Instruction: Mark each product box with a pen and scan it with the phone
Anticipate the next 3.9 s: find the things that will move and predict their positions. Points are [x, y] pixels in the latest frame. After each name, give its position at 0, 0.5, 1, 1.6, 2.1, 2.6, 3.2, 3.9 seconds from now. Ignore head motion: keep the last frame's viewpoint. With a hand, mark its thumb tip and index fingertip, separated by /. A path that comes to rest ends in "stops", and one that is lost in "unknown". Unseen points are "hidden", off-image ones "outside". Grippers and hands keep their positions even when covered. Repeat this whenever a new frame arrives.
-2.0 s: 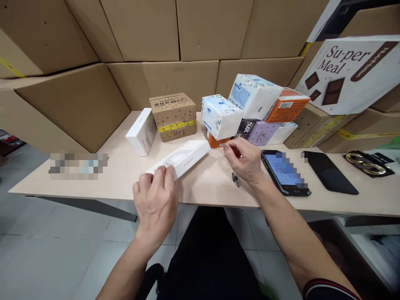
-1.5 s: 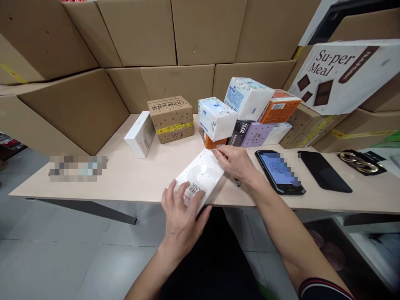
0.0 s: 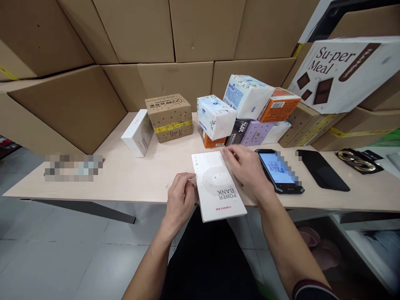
white power bank box: [217, 185] [228, 177] [199, 169] [204, 171] stops
black and clear pen: [236, 181] [236, 181] [241, 173] [245, 167] [254, 151] [258, 146] [250, 148] [263, 145]
left hand: [188, 182]/[196, 178] [180, 176]/[177, 166] [170, 166]/[163, 154] [175, 171]/[178, 162] [223, 186]/[227, 172] stops
right hand: [225, 156]/[224, 160] [241, 204]/[246, 185] [234, 164]/[230, 157] [246, 158]/[237, 156] [248, 144]/[240, 148] [237, 144]/[234, 149] [232, 150]/[232, 157] [243, 145]/[241, 154]

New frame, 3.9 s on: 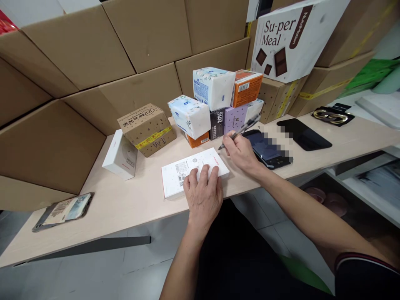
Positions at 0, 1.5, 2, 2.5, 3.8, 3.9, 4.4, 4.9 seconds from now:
black and clear pen: [239, 132] hidden hidden hidden [212, 149] stops
rugged black scanner phone: [267, 149] [236, 153] [228, 158] [229, 158] [249, 150] [253, 149] [258, 151] [258, 151]
left hand: [216, 180]/[218, 167] [223, 172]/[217, 162] [224, 174]/[212, 158] [224, 175]/[213, 159] [226, 177]/[217, 163] [225, 177]/[218, 165] [211, 184]/[214, 178] [205, 198]/[208, 190]
right hand: [223, 136]/[224, 145] [237, 165]/[252, 141] [230, 172]/[242, 145] [232, 172]/[242, 145] [245, 161]/[263, 137] [248, 159]/[265, 137] [221, 187]/[214, 160] [216, 190]/[211, 161]

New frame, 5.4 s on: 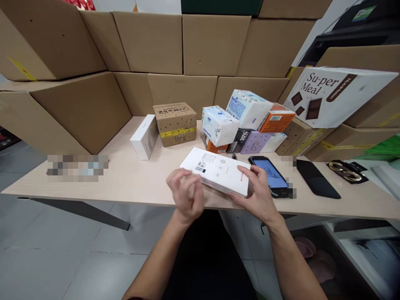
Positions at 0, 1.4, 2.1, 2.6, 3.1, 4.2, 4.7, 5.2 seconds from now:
white power bank box: [216, 171] [229, 111] stops
white power bank box: [145, 137] [144, 135] [176, 173] [177, 168] hidden [132, 167] stops
small cardboard box with yellow tape: [176, 123] [176, 123] [176, 123] [176, 123] [176, 123] [184, 136] [189, 143] [203, 163]
left hand: [195, 181]/[197, 174] [147, 146]/[142, 133] [147, 169]/[140, 160] [146, 163]/[142, 156] unknown
right hand: [228, 192]/[237, 167] [215, 160]/[211, 157] [208, 168]/[204, 162] [211, 168]/[206, 160] [207, 171]/[204, 168] [205, 168]/[210, 150] [211, 155]/[215, 143] [246, 179]/[232, 175]

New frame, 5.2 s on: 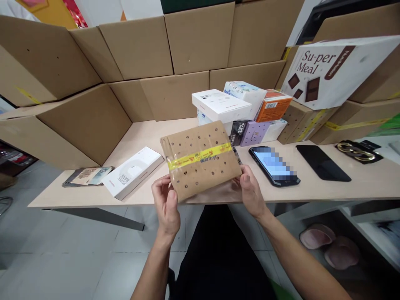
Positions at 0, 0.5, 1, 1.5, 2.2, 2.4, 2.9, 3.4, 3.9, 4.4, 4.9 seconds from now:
small cardboard box with yellow tape: [201, 161] [214, 171] [214, 170] [215, 169] [216, 169] [217, 169] [217, 170] [203, 167] [209, 161] [207, 160] [208, 165]
black and clear pen: [238, 157] hidden hidden hidden hidden [263, 149] [289, 188] [269, 200] [263, 197] [287, 176] [291, 179]
left hand: [171, 188]/[169, 180] [180, 196]/[181, 187] [182, 191]/[184, 185] [181, 190]/[181, 182] [180, 189]/[181, 181] [177, 191]/[178, 182] [197, 202]/[185, 181] [185, 202]/[170, 180] [208, 188]/[194, 165] [200, 189]/[188, 166] [193, 193]/[186, 167]
right hand: [242, 172]/[230, 170] [239, 192]/[234, 178] [237, 189]/[235, 177] [258, 174]/[249, 166] [244, 165]/[242, 167] [252, 159]/[257, 159] [265, 167]/[258, 155] [253, 184]/[247, 177] [249, 182]/[244, 177] [266, 171]/[272, 162] [269, 170]/[275, 163]

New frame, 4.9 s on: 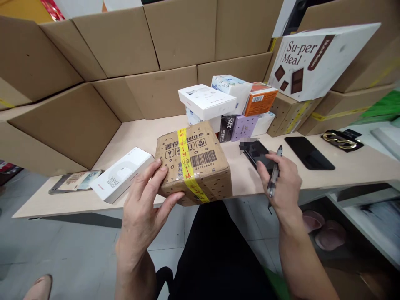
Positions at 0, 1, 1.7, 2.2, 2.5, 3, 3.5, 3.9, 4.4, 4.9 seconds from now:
small cardboard box with yellow tape: [194, 163] [194, 184] [207, 164] [207, 163] [207, 163] [207, 164] [194, 163] [194, 161] [195, 165] [195, 165]
black and clear pen: [275, 172] hidden hidden hidden hidden hidden [226, 156] [227, 158] [234, 170] [234, 170]
rugged black scanner phone: [260, 157] [263, 159] [263, 159] [263, 159] [263, 159] [263, 159] [263, 159] [263, 159] [258, 158] [274, 174]
left hand: [180, 192]/[170, 167] [150, 194]/[165, 179] [216, 189]/[218, 177] [215, 186]/[219, 177] [215, 186]/[220, 177] [215, 187]/[220, 177] [191, 179]/[199, 169] [191, 180]/[198, 167] [234, 222]/[243, 216] [241, 180]/[248, 165]
right hand: [256, 165]/[262, 157] [235, 221]/[224, 174] [240, 120]/[227, 124] [219, 132]/[222, 142] [216, 134]/[220, 147] [217, 132]/[220, 144] [230, 162]/[231, 155] [229, 163]/[235, 161] [256, 167]/[272, 153] [262, 198]/[302, 168]

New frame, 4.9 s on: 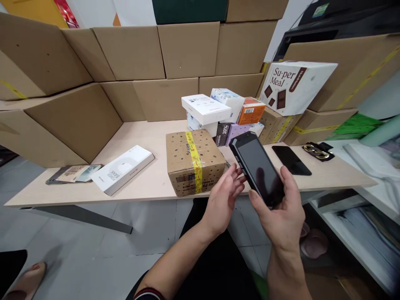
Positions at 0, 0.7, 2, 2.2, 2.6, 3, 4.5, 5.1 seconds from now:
white power bank box: [123, 169] [123, 169] [123, 169] [123, 169] [123, 169] [123, 169] [200, 170] [199, 168]
small cardboard box with yellow tape: [195, 162] [195, 162] [195, 162] [195, 162] [192, 159] [166, 153] [171, 128] [171, 128]
black and clear pen: [226, 165] [226, 165] [226, 165] [226, 165] [226, 165] [226, 165] [222, 158] [226, 153]
rugged black scanner phone: [258, 170] [239, 171] [267, 162] [264, 162] [258, 165] stops
left hand: [231, 172]/[238, 163] [218, 165]/[239, 156] [238, 199]/[241, 182] [226, 183]/[223, 165] [223, 173]/[208, 158] [187, 159]/[171, 151] [195, 188]/[195, 162] [169, 161]/[176, 169]
right hand: [248, 192]/[281, 168] [235, 195]/[264, 164] [255, 176]/[289, 157] [256, 173]/[277, 157] [254, 173]/[267, 162] [255, 171]/[268, 163] [227, 163]/[228, 158] [233, 162]/[231, 155]

